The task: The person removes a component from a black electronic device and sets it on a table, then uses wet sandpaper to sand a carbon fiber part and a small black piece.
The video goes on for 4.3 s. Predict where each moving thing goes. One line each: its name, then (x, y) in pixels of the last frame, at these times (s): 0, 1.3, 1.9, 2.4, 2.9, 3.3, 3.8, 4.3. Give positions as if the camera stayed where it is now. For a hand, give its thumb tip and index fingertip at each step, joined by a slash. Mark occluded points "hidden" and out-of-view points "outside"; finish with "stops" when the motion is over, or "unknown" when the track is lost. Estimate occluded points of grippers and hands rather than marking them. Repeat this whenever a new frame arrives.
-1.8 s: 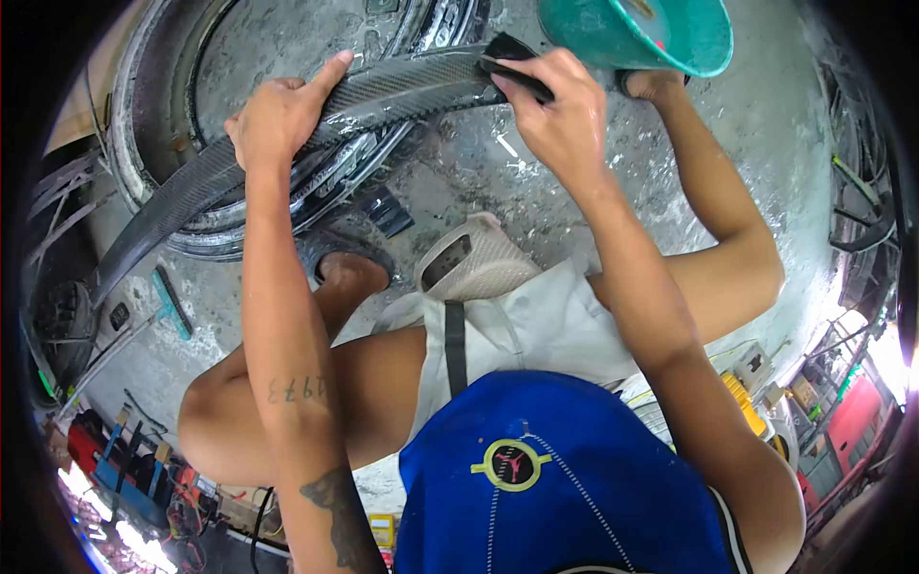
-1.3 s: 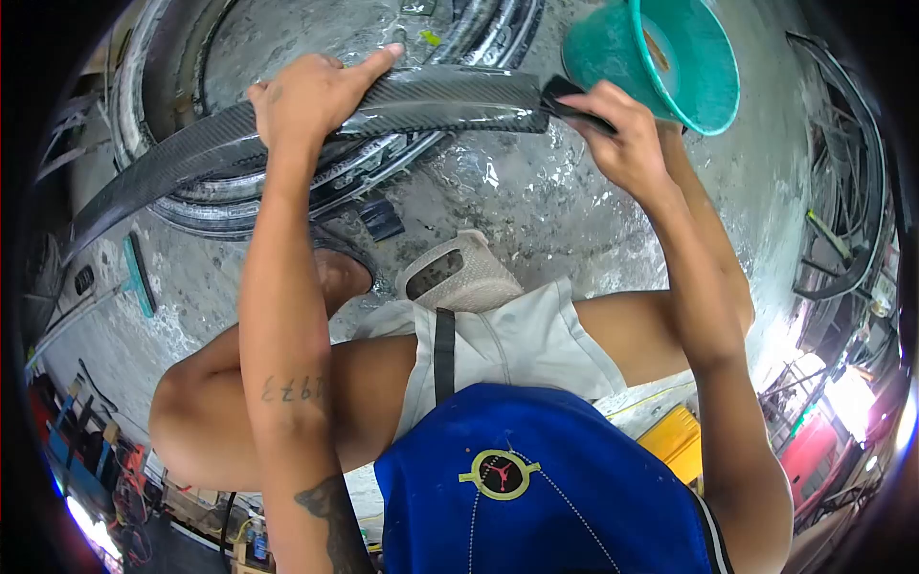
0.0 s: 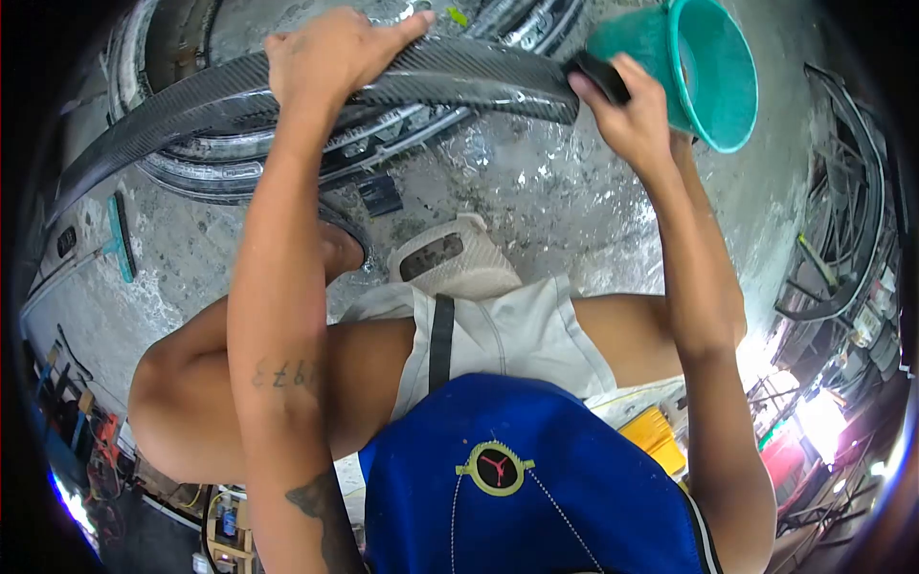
folded black sandpaper: (597, 76) (599, 88) (585, 78) (590, 83) (571, 74) (573, 79) (603, 90) (576, 65)
right hand: (569, 78)/(583, 67) (565, 89)/(582, 81) (555, 82)/(572, 71) (554, 85)/(571, 77) (550, 82)/(561, 71) (551, 93)/(565, 79) (571, 99)/(589, 92) (551, 68)/(570, 63)

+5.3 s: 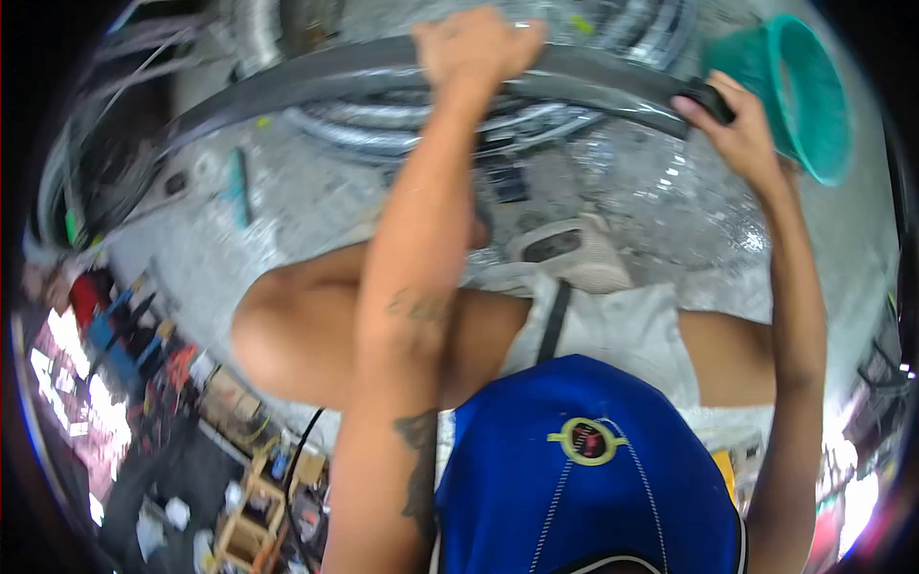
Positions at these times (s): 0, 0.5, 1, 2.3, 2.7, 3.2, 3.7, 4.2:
folded black sandpaper: (705, 99) (695, 80) (700, 96) (699, 89) (692, 84) (698, 96) (706, 96) (699, 85)
right hand: (674, 96)/(692, 91) (686, 85)/(697, 65) (689, 90)/(698, 74) (686, 80)/(701, 71) (680, 80)/(695, 66) (687, 92)/(702, 72) (682, 87)/(693, 69) (676, 86)/(691, 75)

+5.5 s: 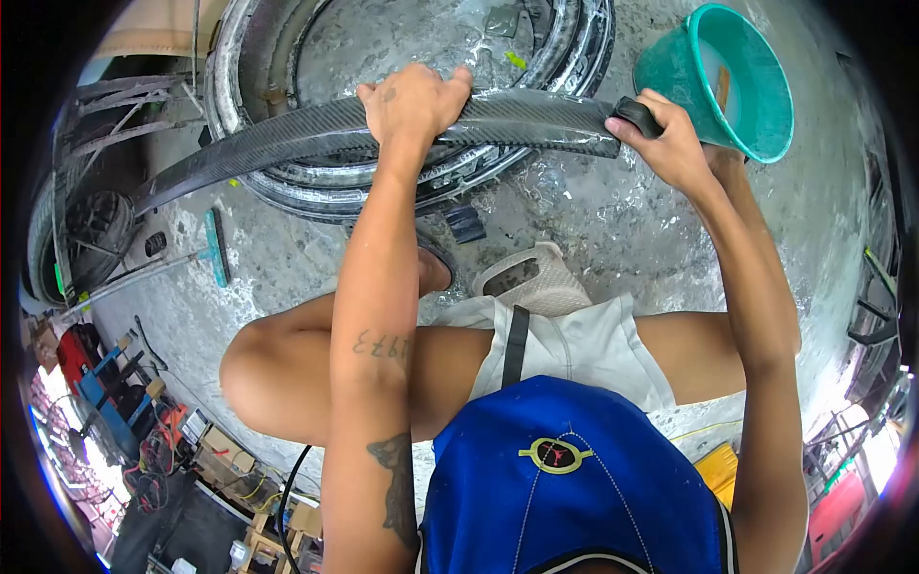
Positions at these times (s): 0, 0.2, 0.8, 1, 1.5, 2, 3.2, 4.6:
folded black sandpaper: (636, 116) (614, 100) (654, 104) (620, 114) (627, 151) (601, 136) (626, 143) (625, 148)
right hand: (603, 116)/(616, 107) (595, 104)/(608, 95) (623, 111)/(635, 100) (610, 136)/(614, 108) (661, 151)/(621, 126) (649, 149)/(604, 117) (649, 140)/(609, 119) (648, 144)/(614, 122)

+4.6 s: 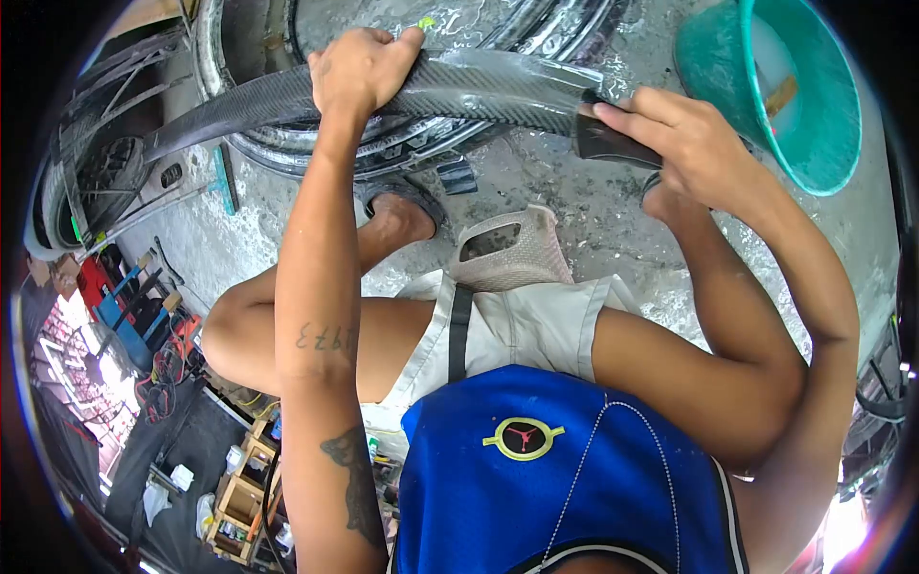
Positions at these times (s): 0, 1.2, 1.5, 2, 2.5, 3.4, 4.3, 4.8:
folded black sandpaper: (612, 136) (594, 114) (613, 119) (590, 107) (598, 106) (606, 93) (571, 81) (601, 90)
right hand: (649, 134)/(599, 102) (640, 122)/(586, 91) (653, 127)/(599, 95) (645, 110)/(582, 73) (650, 105)/(592, 72) (632, 102)/(587, 76) (619, 93)/(571, 68) (636, 96)/(588, 72)

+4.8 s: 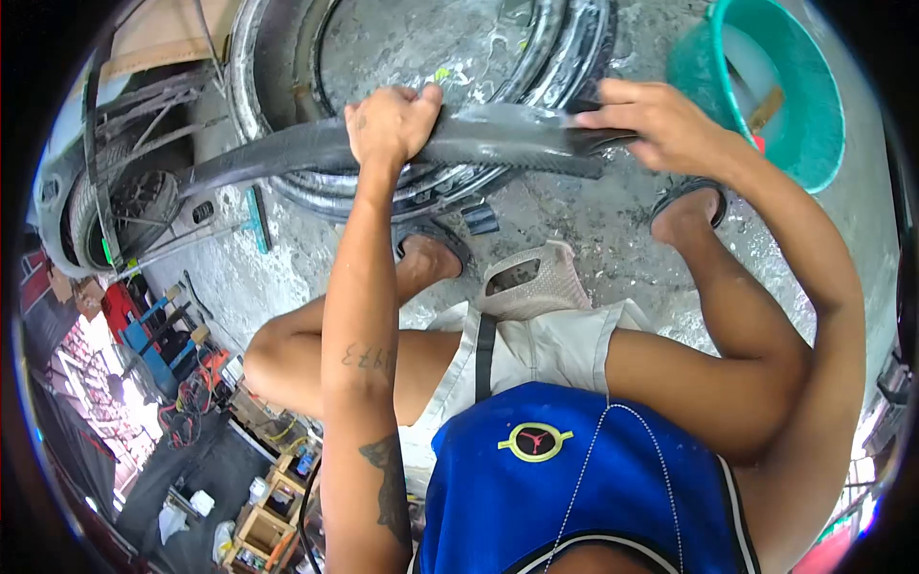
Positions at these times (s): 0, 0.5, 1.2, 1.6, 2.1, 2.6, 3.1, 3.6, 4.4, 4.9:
folded black sandpaper: (596, 131) (600, 129) (604, 131) (609, 132) (604, 124) (583, 118) (591, 125) (617, 141) (602, 157) (575, 158)
right hand: (627, 132)/(583, 117) (623, 130)/(581, 112) (626, 134)/(582, 115) (628, 133)/(588, 117) (626, 131)/(579, 112) (618, 127)/(576, 109) (627, 135)/(587, 113) (640, 146)/(598, 122) (636, 166)/(589, 138) (624, 167)/(578, 140)

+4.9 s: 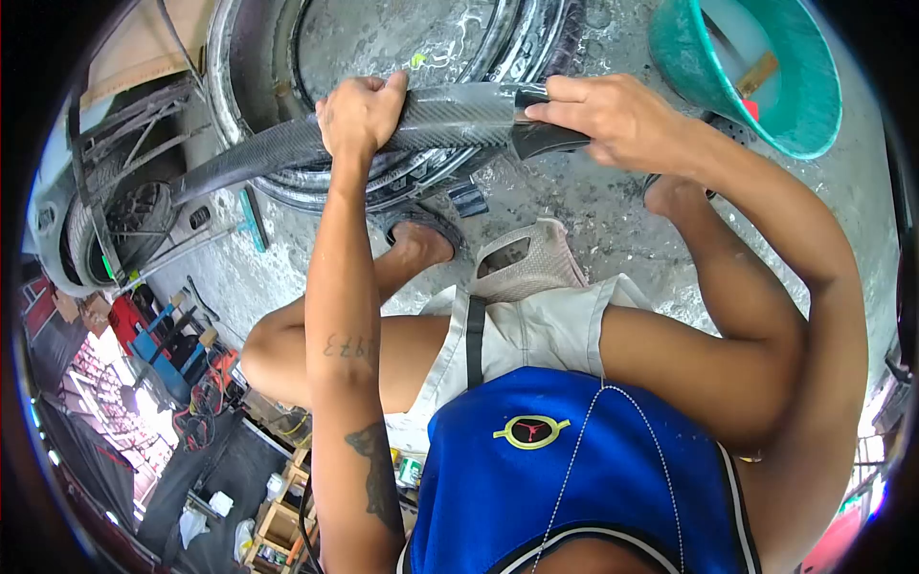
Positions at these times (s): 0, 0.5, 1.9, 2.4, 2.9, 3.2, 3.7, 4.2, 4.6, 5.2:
folded black sandpaper: (546, 131) (576, 145) (547, 124) (581, 125) (568, 118) (590, 117) (549, 104) (541, 104) (539, 103) (561, 99)
right hand: (600, 136)/(546, 111) (611, 139)/(557, 119) (596, 125)/(540, 103) (620, 125)/(563, 100) (607, 113)/(549, 90) (621, 115)/(568, 94) (600, 102)/(534, 77) (588, 103)/(530, 79) (592, 102)/(528, 79) (596, 98)/(534, 78)

